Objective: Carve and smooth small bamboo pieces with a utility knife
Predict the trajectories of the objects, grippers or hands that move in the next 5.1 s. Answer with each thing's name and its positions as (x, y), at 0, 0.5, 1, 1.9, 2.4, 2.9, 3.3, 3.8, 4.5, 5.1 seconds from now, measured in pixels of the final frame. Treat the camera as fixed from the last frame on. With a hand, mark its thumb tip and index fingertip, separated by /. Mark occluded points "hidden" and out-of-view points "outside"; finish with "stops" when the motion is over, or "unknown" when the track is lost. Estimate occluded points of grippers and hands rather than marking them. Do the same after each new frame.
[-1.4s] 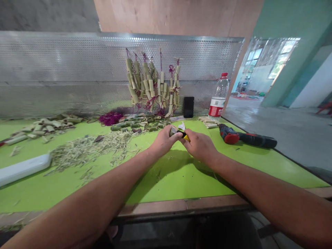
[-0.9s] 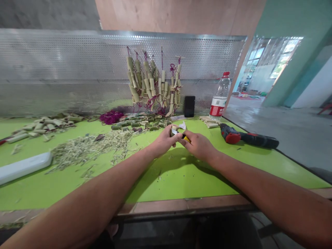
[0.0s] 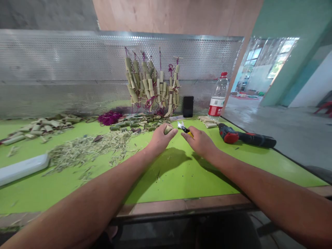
yellow and black utility knife: (188, 132) (183, 136) (183, 137) (189, 132) (183, 136) (184, 137) (185, 135) (183, 137) (187, 133) (183, 137)
left hand: (178, 130)/(173, 132) (176, 133)/(177, 127) (179, 138)/(181, 128) (178, 132)/(176, 130) (177, 138)/(180, 129) (179, 133)/(177, 132) (179, 131)/(175, 135) (174, 137)/(177, 132) (180, 132)/(175, 133) (175, 138)/(179, 130)
right hand: (182, 133)/(187, 136) (178, 139)/(183, 139) (178, 140)/(183, 140) (182, 134)/(187, 135) (179, 139)/(183, 138) (179, 139)/(184, 139) (180, 136)/(185, 137) (178, 139)/(183, 139) (182, 134)/(187, 136) (178, 140)/(183, 140)

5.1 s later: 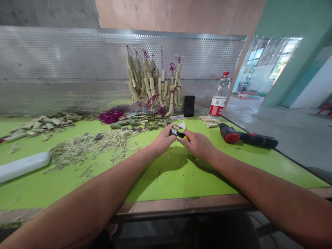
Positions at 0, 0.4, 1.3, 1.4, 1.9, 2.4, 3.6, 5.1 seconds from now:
left hand: (175, 137)/(180, 129) (179, 132)/(180, 128) (178, 133)/(177, 128) (178, 133)/(178, 128) (178, 137)/(180, 128) (180, 132)/(178, 131) stops
right hand: (178, 139)/(183, 139) (179, 138)/(184, 139) (182, 133)/(187, 135) (181, 135)/(185, 135) (178, 139)/(182, 139) (180, 136)/(185, 137) (178, 139)/(184, 139) (178, 138)/(184, 138)

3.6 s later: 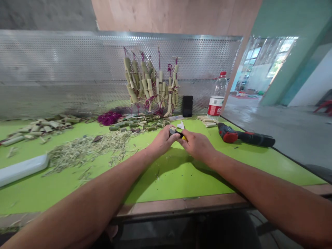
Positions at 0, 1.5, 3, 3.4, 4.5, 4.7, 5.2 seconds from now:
yellow and black utility knife: (183, 137) (183, 137) (182, 138) (183, 136) (182, 138) (183, 137) (187, 131)
right hand: (177, 139)/(183, 139) (177, 139)/(183, 139) (177, 140)/(182, 139) (178, 138)/(184, 138) (177, 140)/(182, 140) (177, 139)/(183, 139) (181, 133)/(185, 132)

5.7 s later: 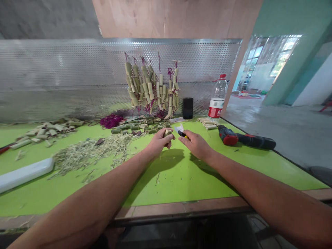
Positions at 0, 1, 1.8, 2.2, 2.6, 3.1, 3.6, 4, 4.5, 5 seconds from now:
yellow and black utility knife: (184, 136) (188, 131) hidden hidden hidden (208, 151) (209, 152) stops
short bamboo piece: (168, 131) (172, 141) (174, 149) stops
left hand: (175, 136)/(174, 132) (175, 143)/(174, 139) (175, 145)/(178, 144) (175, 145)/(178, 144) (176, 144)/(179, 144) (177, 143)/(178, 144) (178, 144)/(179, 144) (178, 143)/(179, 144) (179, 143)/(177, 148) (180, 143)/(175, 149)
right hand: (180, 137)/(181, 138) (184, 133)/(182, 134) (176, 150)/(181, 150) (175, 152)/(182, 152) (178, 149)/(184, 151) (175, 155)/(182, 156) (175, 152)/(182, 154) (177, 149)/(182, 151) (177, 149)/(183, 151) (176, 151)/(183, 153)

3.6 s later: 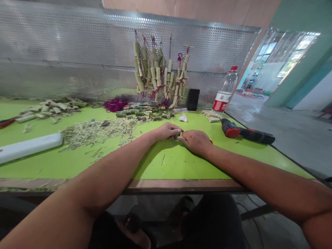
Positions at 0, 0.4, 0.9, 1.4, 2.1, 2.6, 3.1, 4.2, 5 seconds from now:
left hand: (181, 131)/(182, 133) (181, 130)/(182, 133) (183, 130)/(180, 135) (183, 130)/(178, 136) stops

